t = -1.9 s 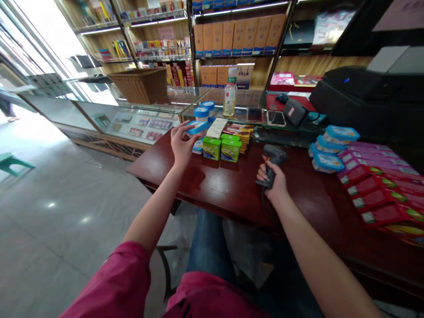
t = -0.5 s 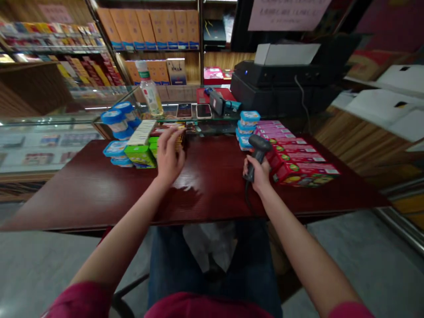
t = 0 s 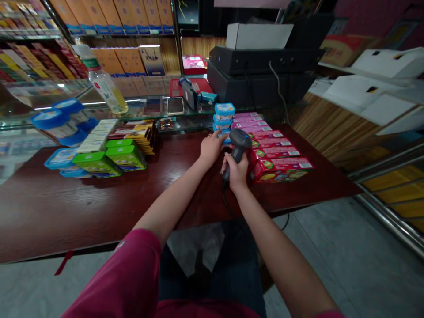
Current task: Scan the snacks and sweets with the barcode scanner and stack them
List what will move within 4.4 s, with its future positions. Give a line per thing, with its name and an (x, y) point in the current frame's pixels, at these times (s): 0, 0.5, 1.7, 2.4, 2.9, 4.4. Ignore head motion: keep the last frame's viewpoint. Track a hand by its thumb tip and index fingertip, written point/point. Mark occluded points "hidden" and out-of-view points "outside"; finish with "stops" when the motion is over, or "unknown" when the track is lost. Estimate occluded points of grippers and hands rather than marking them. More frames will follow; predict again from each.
black handheld barcode scanner: (237, 150) (220, 156) (212, 162) (179, 157) (183, 157) (240, 135)
small blue-lidded tub: (225, 137) (185, 141) (182, 146) (15, 148) (53, 152) (49, 153)
left hand: (225, 146)/(229, 137) (176, 133)/(187, 136) (173, 134)/(182, 137) (42, 147)/(17, 144) (73, 155)/(48, 149) (227, 113)/(222, 102)
right hand: (223, 151)/(231, 148) (211, 160)/(212, 153) (204, 169)/(203, 162) (172, 159)/(173, 153) (176, 158)/(175, 154) (224, 139)/(229, 133)

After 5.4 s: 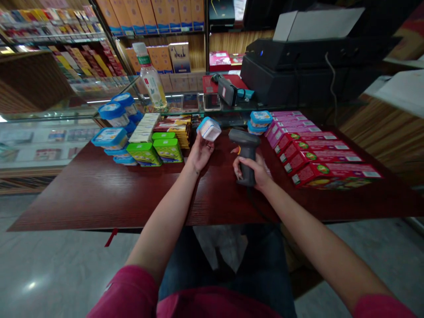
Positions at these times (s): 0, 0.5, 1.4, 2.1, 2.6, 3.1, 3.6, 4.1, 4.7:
black handheld barcode scanner: (246, 153) (240, 157) (254, 151) (215, 158) (217, 156) (264, 143) hidden hidden (244, 154)
small blue-lidded tub: (209, 129) (208, 139) (220, 134) (95, 124) (97, 129) stops
small blue-lidded tub: (260, 118) (260, 118) (260, 118) (260, 118) (260, 118) (260, 118) (260, 118) (239, 124) (214, 133)
left hand: (201, 131)/(208, 131) (198, 131)/(208, 131) (208, 128)/(212, 122) (103, 133)/(83, 128) (109, 136)/(90, 132) (176, 135)/(157, 116) (265, 133)/(260, 117) (242, 123)/(233, 120) (205, 132)/(215, 131)
right hand: (238, 158)/(234, 153) (232, 162)/(230, 157) (244, 154)/(243, 148) (205, 159)/(207, 154) (208, 158)/(209, 155) (254, 145)/(258, 141) unknown

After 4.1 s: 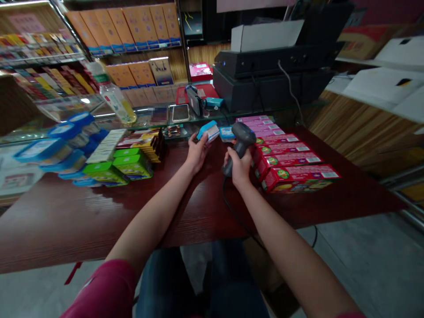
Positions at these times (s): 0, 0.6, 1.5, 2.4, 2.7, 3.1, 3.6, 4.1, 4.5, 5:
black handheld barcode scanner: hidden (206, 164) (219, 162) (186, 170) (202, 163) (235, 149) (242, 145) (228, 153) (227, 154) (223, 157)
small blue-lidded tub: (208, 133) (183, 143) (188, 146) (80, 196) stops
small blue-lidded tub: (227, 133) (227, 133) (227, 133) (227, 133) (227, 133) (227, 133) (228, 133) (212, 164) (206, 164) (185, 149)
left hand: (208, 132)/(202, 129) (174, 144)/(183, 141) (177, 146)/(185, 143) (88, 205)/(68, 203) (95, 202)/(66, 193) (208, 169)/(208, 149) (231, 138)/(228, 130) (198, 145)/(202, 142) (207, 174)/(206, 153) (175, 142)/(187, 145)

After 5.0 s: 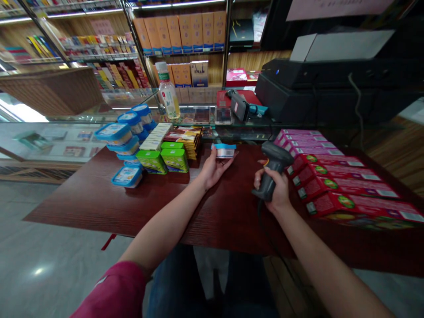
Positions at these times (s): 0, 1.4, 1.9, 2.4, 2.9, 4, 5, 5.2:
black handheld barcode scanner: (272, 168) (243, 175) (233, 176) (231, 178) (245, 183) outside (265, 182) (263, 182)
small blue-lidded tub: (225, 151) (160, 198) (144, 201) (109, 173) (121, 169) stops
red snack box: (359, 211) (359, 211) (359, 211) (359, 211) (359, 211) (313, 209) (231, 151) (230, 151)
left hand: (218, 144)/(227, 148) (174, 208)/(156, 193) (149, 217)/(147, 196) (117, 184)/(112, 171) (127, 182)/(115, 162) (276, 202)/(290, 189) (212, 159)/(222, 147) (212, 159)/(222, 146)
right hand: (264, 168)/(262, 163) (232, 177)/(232, 170) (224, 177)/(224, 170) (221, 179)/(222, 173) (233, 188)/(235, 175) outside (259, 189)/(256, 180) (259, 190)/(256, 180)

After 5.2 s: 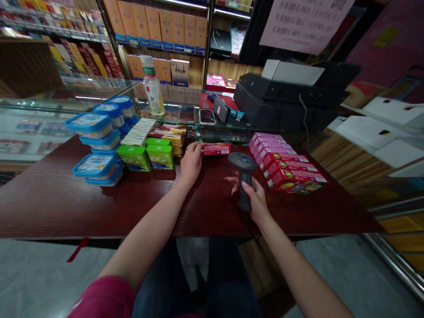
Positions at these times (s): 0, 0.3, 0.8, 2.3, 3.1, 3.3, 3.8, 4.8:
black handheld barcode scanner: (243, 175) (247, 178) (244, 179) (242, 180) (312, 200) (338, 221) (276, 193) (245, 181)
red snack box: (214, 149) (214, 128) (163, 113) (164, 114) (165, 107) stops
red snack box: (299, 181) (299, 181) (299, 181) (299, 181) (299, 181) (305, 182) (231, 156) (216, 129)
left hand: (198, 157)/(207, 145) (194, 141)/(199, 122) (146, 108)/(156, 100) (152, 114)/(162, 101) (273, 177)/(284, 158) (290, 187)/(301, 171) (209, 165)/(218, 151) (191, 143)/(198, 125)
right hand: (241, 181)/(238, 174) (243, 180)/(240, 176) (240, 181)/(237, 177) (239, 181)/(236, 178) (302, 203)/(299, 200) (331, 222)/(326, 214) (271, 203)/(270, 202) (240, 183)/(238, 181)

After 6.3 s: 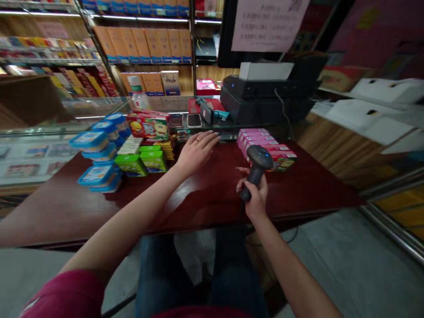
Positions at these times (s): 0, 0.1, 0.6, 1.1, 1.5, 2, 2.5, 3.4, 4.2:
black handheld barcode scanner: (256, 168) (282, 174) (306, 186) (231, 173) (232, 172) (226, 170) (208, 169) (303, 172) (244, 169)
red snack box: (280, 160) (280, 160) (275, 168) (209, 150) (209, 151) (177, 132) (144, 132) stops
red snack box: (275, 149) (275, 149) (275, 149) (275, 149) (275, 149) (275, 149) (275, 149) (272, 154) (215, 149)
left hand: (211, 150)/(221, 137) (236, 158)/(243, 143) (249, 168)/(258, 158) (190, 159)/(197, 145) (190, 160)/(196, 145) (157, 138)/(163, 124) (125, 137)/(134, 123) (255, 159)/(261, 141) (198, 158)/(204, 148)
right hand: (245, 180)/(251, 170) (264, 185)/(273, 174) (285, 189)/(297, 185) (226, 178)/(230, 178) (224, 178)/(229, 177) (218, 174)/(222, 174) (202, 172)/(205, 169) (296, 165)/(296, 170) (243, 172)/(244, 175)

